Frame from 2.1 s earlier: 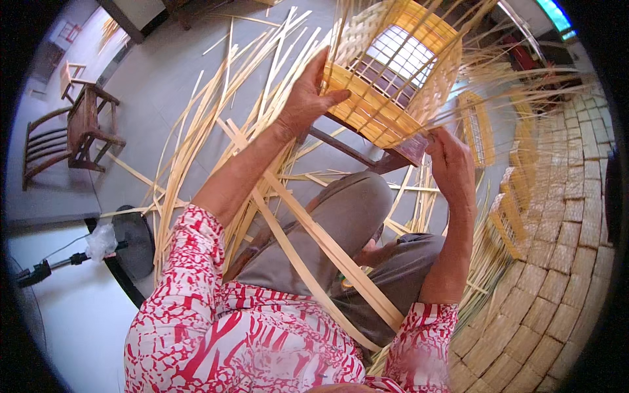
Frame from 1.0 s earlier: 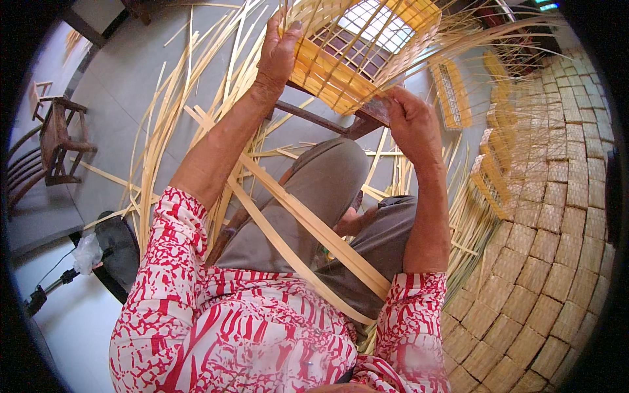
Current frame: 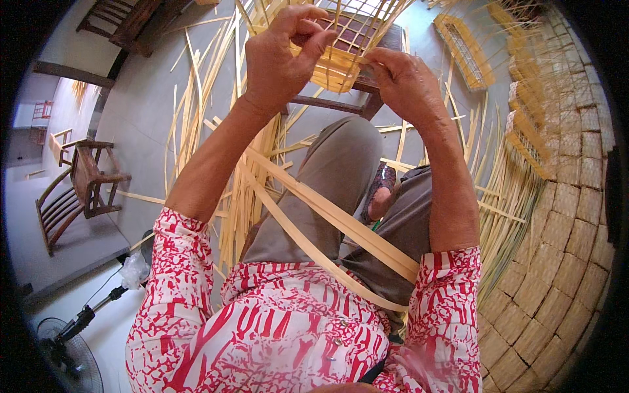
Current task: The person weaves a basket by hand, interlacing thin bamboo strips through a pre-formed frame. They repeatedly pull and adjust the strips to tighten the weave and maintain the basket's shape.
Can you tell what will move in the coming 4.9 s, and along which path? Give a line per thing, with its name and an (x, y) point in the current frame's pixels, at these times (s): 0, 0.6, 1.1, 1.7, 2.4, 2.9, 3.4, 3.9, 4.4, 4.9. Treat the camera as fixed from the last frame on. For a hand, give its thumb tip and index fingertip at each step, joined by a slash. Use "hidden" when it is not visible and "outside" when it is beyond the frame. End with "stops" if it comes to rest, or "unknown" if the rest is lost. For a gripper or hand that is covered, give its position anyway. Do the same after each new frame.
partly woven yellow bamboo basket: (329, 34) (320, 28) (311, 38) (292, 33) (325, 22) (336, 8) (341, 12) (348, 12) (346, 19) (313, 35)
left hand: (336, 38)/(331, 22) (341, 76)/(339, 71) (304, 110)/(310, 106) (285, 87)/(290, 72) (293, 54)/(291, 50) (294, 52)/(294, 47) (294, 46)/(293, 44) (294, 47)/(297, 40) (292, 43)/(296, 39) (191, 68)/(183, 53)
right hand: (372, 63)/(368, 63) (361, 78)/(359, 76) (323, 102)/(343, 90) (310, 79)/(326, 71) (321, 61)/(312, 57) (330, 29)/(324, 13) (361, 30)/(348, 36) (357, 32)/(362, 20) (337, 17)/(362, 15) (324, 60)/(324, 62)

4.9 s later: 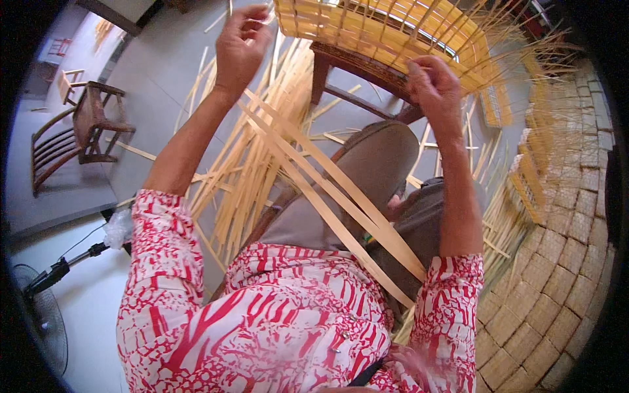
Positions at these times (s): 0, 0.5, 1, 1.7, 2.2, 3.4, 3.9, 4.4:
left hand: (272, 29)/(267, 12) (472, 221)/(483, 215) (419, 366)/(458, 380) (492, 288)/(497, 277) (482, 308)/(491, 293) (488, 282)/(500, 257) (464, 321)/(472, 310) (455, 327)/(462, 318)
right hand: (411, 66)/(408, 67) (376, 102)/(383, 98) (452, 123)/(452, 130) (466, 123)/(463, 129) (467, 125)/(466, 131) (464, 121)/(462, 126) (463, 125)/(461, 129) (458, 114)/(459, 120)

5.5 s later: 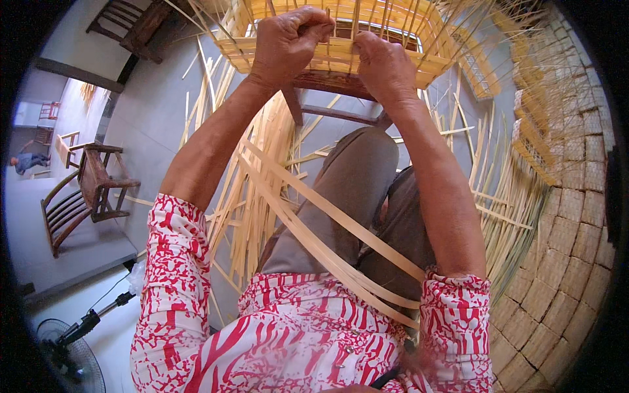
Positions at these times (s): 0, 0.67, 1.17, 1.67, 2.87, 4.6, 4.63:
partly woven yellow bamboo basket: (339, 39) (328, 30) (328, 30) (328, 30) (344, 27) (283, 3) (279, 2)
long flat bamboo strip: (334, 211) (344, 223) (358, 125) (392, 115) (461, 128) (405, 10) outside
left hand: (329, 28)/(330, 22) (289, 183)/(291, 173) (342, 128)/(320, 107) (340, 102)/(309, 92) outside (363, 29)/(358, 19) (361, 30)/(357, 21)
right hand: (364, 52)/(361, 45) (359, 163)/(356, 162) (482, 186)/(474, 185) (514, 206)/(511, 202) (522, 189)/(520, 189) (522, 104)/(511, 78) (508, 86)/(495, 60)

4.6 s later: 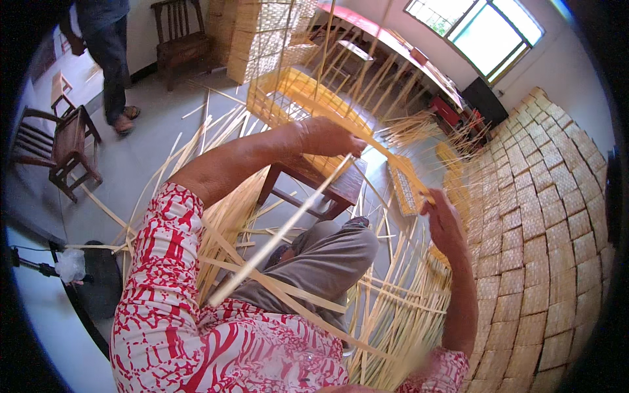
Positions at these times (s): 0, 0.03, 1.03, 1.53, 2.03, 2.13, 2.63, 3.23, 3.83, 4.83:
partly woven yellow bamboo basket: (313, 113) (311, 111) (319, 130) (330, 143) (318, 135) (323, 131) (333, 142) (335, 155) (336, 148) (331, 122)
long flat bamboo strip: (383, 152) (378, 142) (370, 168) (361, 171) (357, 177) (362, 179) (402, 219) (405, 192) (404, 188) (384, 206)
left hand: (355, 154)/(355, 148) (354, 155)/(354, 149) (304, 110)/(306, 107) (304, 123)/(304, 121) (319, 162)/(323, 151) (341, 174)/(348, 163) (343, 176)/(345, 172) (334, 190)/(339, 185) (333, 175)/(336, 168) (326, 153)/(322, 150)
right hand: (433, 208)/(429, 195) (426, 198)/(422, 185) (398, 203)/(388, 191) (370, 181)/(370, 177) (367, 184)/(370, 188) (364, 184)/(367, 188) (354, 188)/(355, 184) (348, 191)/(358, 190) (342, 172)/(352, 168) (359, 141)/(353, 134)

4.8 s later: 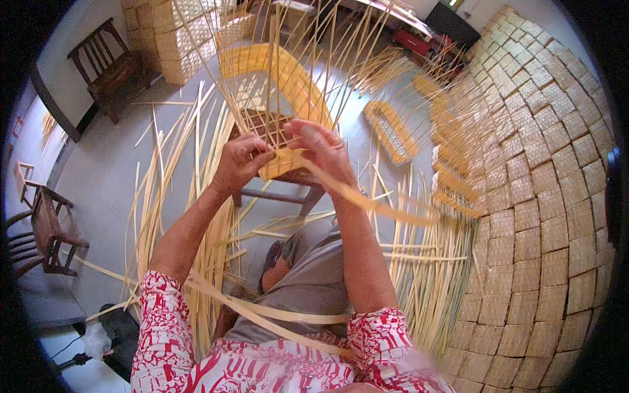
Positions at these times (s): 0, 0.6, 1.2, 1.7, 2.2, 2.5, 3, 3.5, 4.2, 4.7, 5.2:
partly woven yellow bamboo basket: (275, 106) (271, 112) (279, 108) (277, 108) (276, 135) (268, 151) (260, 148) (258, 154) (260, 150) (261, 141) (256, 146)
long flat bamboo strip: (359, 199) (346, 213) (360, 196) (350, 118) (323, 149) (312, 167) (282, 173) (276, 175) (281, 173) (286, 174) (344, 183)
left hand: (273, 155)/(268, 153) (275, 155)/(270, 151) (276, 158)/(272, 155) (276, 147)/(273, 146) (243, 152)/(240, 152) (232, 158)/(231, 154) (255, 177)/(251, 172) (256, 174)/(249, 170) (258, 172)/(254, 168) (266, 172)/(272, 160) (260, 176)/(266, 173)
right hand: (305, 135)/(298, 124) (323, 128)/(317, 120) (356, 115)/(349, 100) (380, 143)/(375, 140) (334, 145)/(347, 126) (317, 168)/(318, 168) (292, 178)/(288, 173) (281, 178)/(281, 177) (284, 177)/(283, 175) (285, 177)/(283, 168) (281, 178)/(283, 174)

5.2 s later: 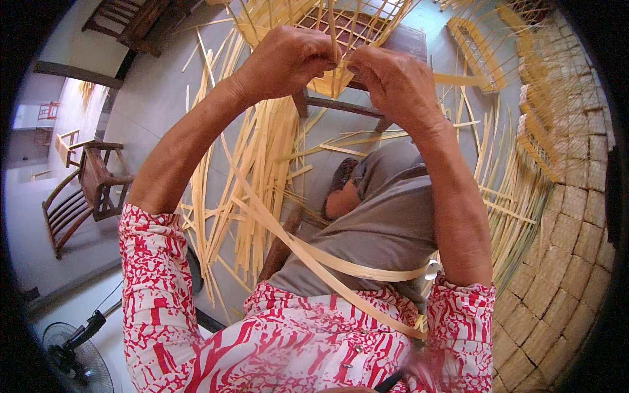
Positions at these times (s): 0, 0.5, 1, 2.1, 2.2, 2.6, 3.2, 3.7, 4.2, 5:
partly woven yellow bamboo basket: (319, 22) (319, 37) (310, 41) (347, 4) (342, 2) (342, 1) outside (338, 2) (344, 6) (330, 18)
long flat bamboo strip: (447, 80) (428, 49) (421, 40) (421, 24) (412, 23) (435, 83) (453, 163) (387, 56) (433, 28) (449, 75)
left hand: (328, 61)/(336, 58) (313, 84)/(315, 76) (311, 80)/(316, 63) (322, 56)/(319, 54) (322, 55)/(316, 55) (323, 55)/(316, 55) (323, 52)/(314, 50) (320, 47)/(312, 46) (301, 48)/(295, 49) (297, 95)/(297, 89)
right hand: (358, 65)/(361, 61) (332, 74)/(341, 66) (333, 66)/(346, 59) (413, 42)/(412, 35) (418, 38)/(417, 31) (389, 17)/(372, 4) (386, 26)/outside (436, 63)/(424, 59) (367, 52)/(384, 20) (413, 48)/(405, 47)

